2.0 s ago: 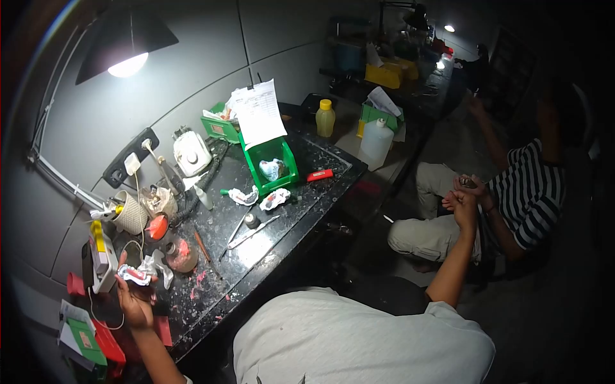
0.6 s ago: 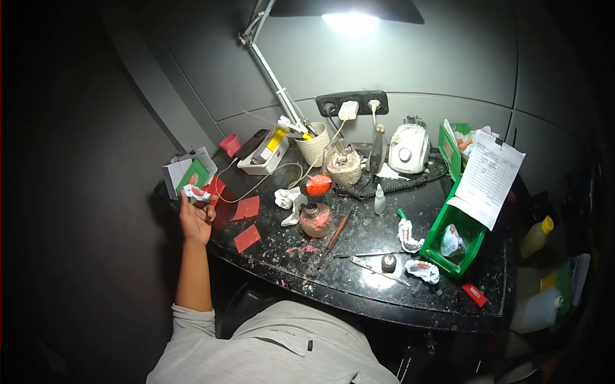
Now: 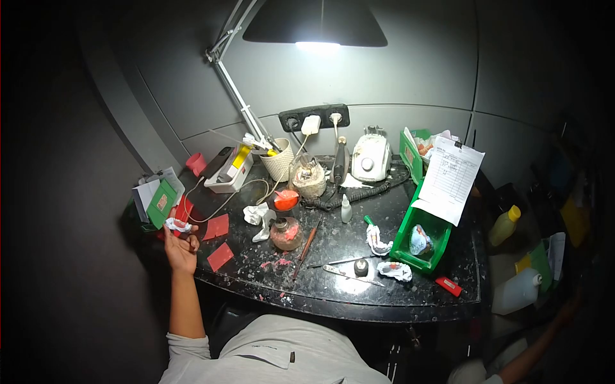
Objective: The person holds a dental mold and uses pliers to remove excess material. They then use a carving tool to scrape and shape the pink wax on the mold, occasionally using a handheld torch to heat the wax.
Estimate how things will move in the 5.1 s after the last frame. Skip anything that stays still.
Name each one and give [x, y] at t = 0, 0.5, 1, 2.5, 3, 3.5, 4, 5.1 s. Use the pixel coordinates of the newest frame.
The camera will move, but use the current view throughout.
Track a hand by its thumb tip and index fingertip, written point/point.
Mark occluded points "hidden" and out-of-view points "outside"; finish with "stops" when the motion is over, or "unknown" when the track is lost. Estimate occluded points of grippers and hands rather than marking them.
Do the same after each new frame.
white dental mold with pink wax: [178, 226] [200, 225] [194, 256] [178, 270] [180, 268] [171, 271] stops
steel pliers: hidden [475, 345] [285, 318] [209, 293] [208, 292] [197, 296] stops
left hand: [162, 222]/[173, 207] [178, 219]/[197, 203] [184, 253]/[197, 233] [170, 256]/[183, 259] [170, 258]/[180, 255] [157, 264]/[171, 259] [154, 267]/[167, 260] [154, 271]/[164, 262]
right hand: [578, 288]/[582, 282] [522, 354]/[534, 346] [278, 325]/[270, 328] [211, 308]/[227, 305] [213, 306]/[224, 307] [201, 310]/[202, 294] [200, 306]/[205, 296] [205, 308]/[206, 293]

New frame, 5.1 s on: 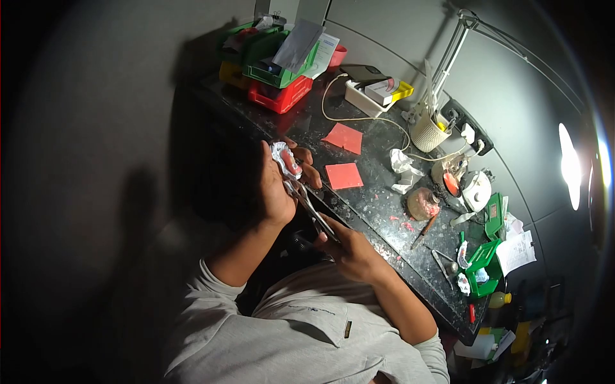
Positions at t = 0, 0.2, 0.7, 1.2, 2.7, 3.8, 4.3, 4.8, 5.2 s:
white dental mold with pink wax: [286, 161] [291, 164] [287, 170] [289, 164] [293, 175] [294, 166] [301, 169] stops
left hand: [260, 142]/[293, 142] [264, 144]/[295, 144] [260, 153]/[290, 152] [262, 149]/[290, 147] [268, 164]/[299, 161] [262, 152]/[295, 148] stops
right hand: [319, 236]/[316, 212] [319, 233]/[314, 210] [313, 235]/[320, 239] [323, 232]/[320, 212] [321, 238]/[317, 215] [322, 234]/[318, 211] [322, 229]/[319, 205] [309, 236]/[323, 235] [310, 233]/[328, 235]

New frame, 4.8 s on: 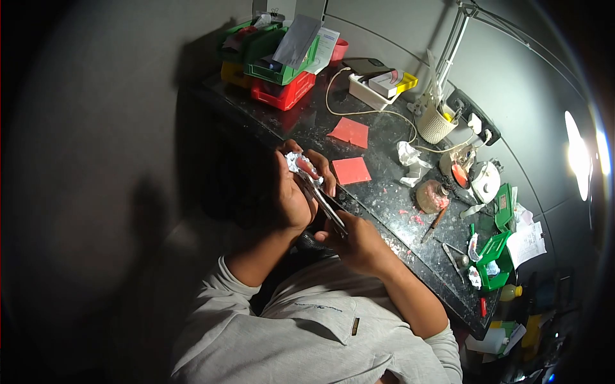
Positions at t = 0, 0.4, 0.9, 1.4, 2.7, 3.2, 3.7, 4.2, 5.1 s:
white dental mold with pink wax: [304, 168] [304, 168] [307, 167] [318, 167] [375, 149] [389, 172] [394, 176] [384, 172] [346, 137]
steel pliers: [323, 204] [323, 203] [326, 204] [365, 198] [425, 152] [449, 196] [445, 189] [420, 162] [404, 167]
left hand: [272, 150]/[302, 146] [271, 151]/[300, 146] [276, 148]/[302, 144] [284, 149]/[313, 145] [354, 127]/[365, 122] [373, 179]/[378, 154] [381, 179]/[392, 158] [374, 179]/[381, 159] [332, 140]/[350, 135]
right hand: [317, 233]/[332, 231] [319, 229]/[337, 231] [329, 223]/[340, 227] [351, 221]/[362, 223] [385, 167]/[399, 163] [398, 183]/[416, 173] [406, 186]/[419, 173] [391, 181]/[402, 169] [399, 180]/[393, 162]

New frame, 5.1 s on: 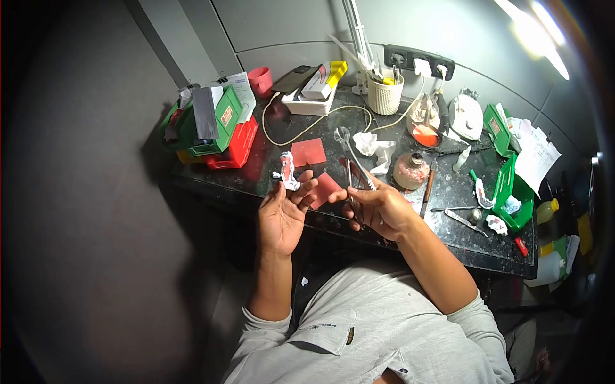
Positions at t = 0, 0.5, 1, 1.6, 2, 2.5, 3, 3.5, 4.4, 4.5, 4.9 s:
white dental mold with pink wax: [287, 171] [272, 173] [269, 181] [269, 184] [272, 186] [276, 184] [273, 181] [273, 183] [278, 194] [278, 195] [281, 197]
steel pliers: [354, 168] [338, 177] [313, 199] [313, 204] [316, 205] [317, 204] [317, 196] [317, 201] [325, 213] stops
left hand: [276, 182]/[291, 166] [269, 185]/[272, 168] [263, 191]/[257, 161] [268, 196]/[259, 162] [274, 198]/[265, 162] [280, 193]/[269, 161] [268, 190]/[263, 161] [277, 197]/[259, 159] [254, 187]/[282, 176] [256, 186]/[284, 180] [259, 187]/[287, 185]
right hand: [353, 185]/[343, 168] [342, 197]/[333, 167] [334, 222]/[316, 181] [337, 225]/[315, 190] [336, 226]/[314, 190] [334, 222]/[320, 193] [336, 216]/[323, 180] [335, 222]/[320, 187] [341, 231]/[322, 207] [343, 233]/[323, 209] [342, 238]/[324, 211]

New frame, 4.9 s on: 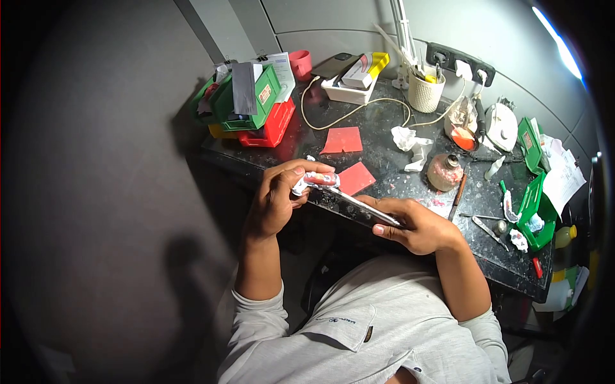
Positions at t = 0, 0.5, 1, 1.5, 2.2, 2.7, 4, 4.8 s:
white dental mold with pink wax: [318, 180] [328, 163] [323, 147] [324, 153] [326, 154] [326, 156] [324, 156] [298, 153]
steel pliers: [361, 204] [361, 194] [366, 180] [376, 176] [386, 183] stops
metal air blow gun with thin nozzle: hidden hidden hidden hidden [495, 308] [495, 306] [449, 269] [397, 174]
left hand: [297, 167]/[325, 169] [310, 140]/[332, 156] [307, 134]/[329, 139] [317, 149]/[320, 140] [324, 150]/[327, 142] [326, 151]/[329, 143] [320, 153]/[322, 146] [287, 150]/[295, 139]
right hand: [373, 230]/[358, 200] [371, 216]/[359, 188] [377, 204]/[370, 178] [390, 197]/[390, 175] [476, 328]/[488, 324] [481, 306]/[483, 301] [424, 280]/[436, 272] [381, 188]/[380, 188]

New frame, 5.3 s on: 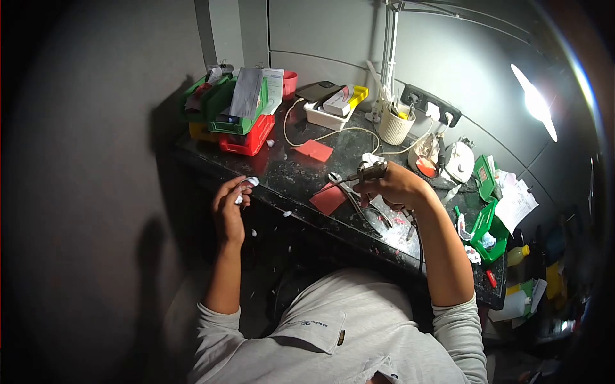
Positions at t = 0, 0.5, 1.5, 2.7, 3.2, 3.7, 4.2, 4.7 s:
white dental mold with pink wax: [247, 186] [216, 242] [254, 248] [274, 244] [276, 244] [291, 227] [402, 204] [427, 214]
metal air blow gun with thin nozzle: [371, 172] [325, 217] [314, 257] [325, 250] [325, 247] [457, 301] [469, 328] [461, 317]
left hand: [236, 186]/[243, 175] [210, 238]/[216, 233] [248, 246]/[255, 244] [273, 247]/[272, 234] [274, 246]/[272, 234] [278, 221]/[290, 214] [391, 195]/[401, 194] [423, 202]/[420, 212]
right hand: [359, 186]/[363, 190] [318, 234]/[323, 230] [313, 263]/[321, 261] [324, 255]/[330, 252] [327, 253]/[330, 248] [443, 317]/[441, 306] [460, 324]/[461, 326] [450, 313]/[452, 318]

